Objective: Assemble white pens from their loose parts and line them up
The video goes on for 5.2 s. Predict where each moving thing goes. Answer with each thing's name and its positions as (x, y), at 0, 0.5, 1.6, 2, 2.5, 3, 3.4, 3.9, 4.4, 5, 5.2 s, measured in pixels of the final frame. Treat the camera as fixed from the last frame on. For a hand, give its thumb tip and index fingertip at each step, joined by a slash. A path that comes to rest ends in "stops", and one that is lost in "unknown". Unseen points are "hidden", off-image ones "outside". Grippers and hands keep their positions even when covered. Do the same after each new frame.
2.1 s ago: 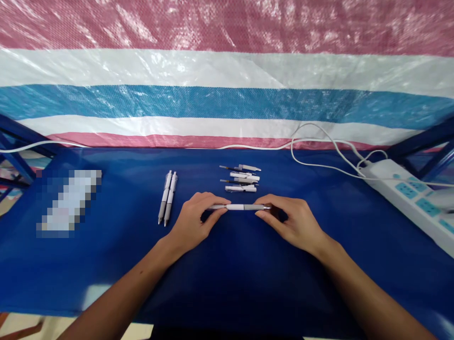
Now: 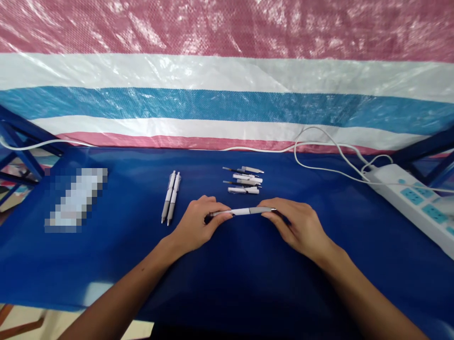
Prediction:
white pen with grey grip: (243, 212) (246, 212) (170, 193) (175, 196) (175, 198) (178, 201) (177, 197) (180, 199) stops
left hand: (232, 211)/(233, 218) (235, 216)/(236, 212) (131, 145)/(147, 188) (150, 168)/(143, 195) (152, 170)/(149, 197) (161, 174)/(154, 196) (158, 172)/(154, 195) (165, 174)/(157, 193) stops
right hand: (262, 211)/(253, 211) (265, 210)/(267, 225) (255, 219)/(256, 231) (270, 220)/(270, 226) (271, 200)/(276, 212) (278, 204)/(280, 208) (281, 204)/(283, 208) (281, 202)/(283, 208) (279, 200)/(282, 207) (280, 204)/(283, 208) (279, 204)/(282, 208)

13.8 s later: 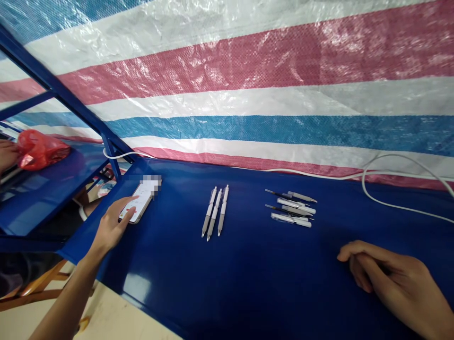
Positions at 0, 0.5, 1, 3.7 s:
right hand: (350, 248)/(335, 260) (348, 246)/(335, 259) (347, 242)/(335, 253) (331, 242)/(323, 247)

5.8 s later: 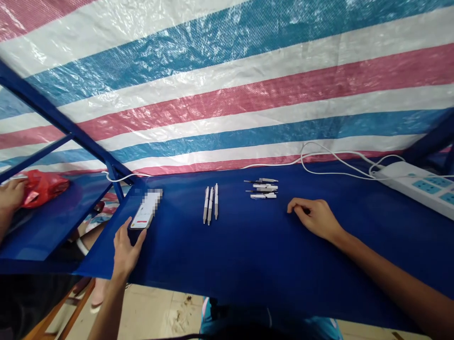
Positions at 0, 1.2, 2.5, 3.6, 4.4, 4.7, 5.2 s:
grey pen tip section: (266, 193) (271, 190) (279, 193) (283, 193) (283, 194) (281, 191) (267, 206)
left hand: (143, 229)/(132, 217) (256, 190)/(264, 191) (246, 192)/(259, 191) (242, 192)/(251, 195) (243, 194)/(246, 198) (248, 194)/(251, 195) (264, 205)/(268, 206)
right hand: (294, 207)/(290, 216) (283, 192)/(273, 192) (285, 194)/(278, 194) (287, 195)/(280, 195) (286, 194)/(283, 196) (284, 191)/(280, 192) (274, 205)/(269, 208)

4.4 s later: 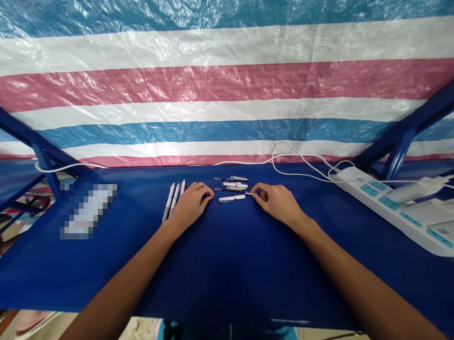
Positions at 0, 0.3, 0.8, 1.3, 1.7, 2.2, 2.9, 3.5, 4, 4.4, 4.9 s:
grey pen tip section: (251, 195) (249, 192) (232, 209) (232, 209) (233, 210) (234, 209) (233, 213) stops
left hand: (210, 194)/(213, 199) (214, 194)/(218, 195) (229, 207)/(234, 208) (229, 208)/(234, 209) (229, 209)/(233, 210) (230, 209)/(234, 210) (230, 210)/(230, 216) (232, 211)/(232, 215) (232, 211)/(233, 215) (233, 213)/(233, 216) (234, 212)/(230, 217)
right hand: (254, 195)/(251, 197) (251, 192)/(247, 194) (239, 208)/(234, 211) (238, 208)/(233, 211) (237, 210)/(233, 213) (238, 212)/(232, 212) (235, 213)/(234, 214) (233, 212)/(234, 215) (235, 215)/(236, 221) (235, 213)/(237, 221) (235, 216)/(232, 219)

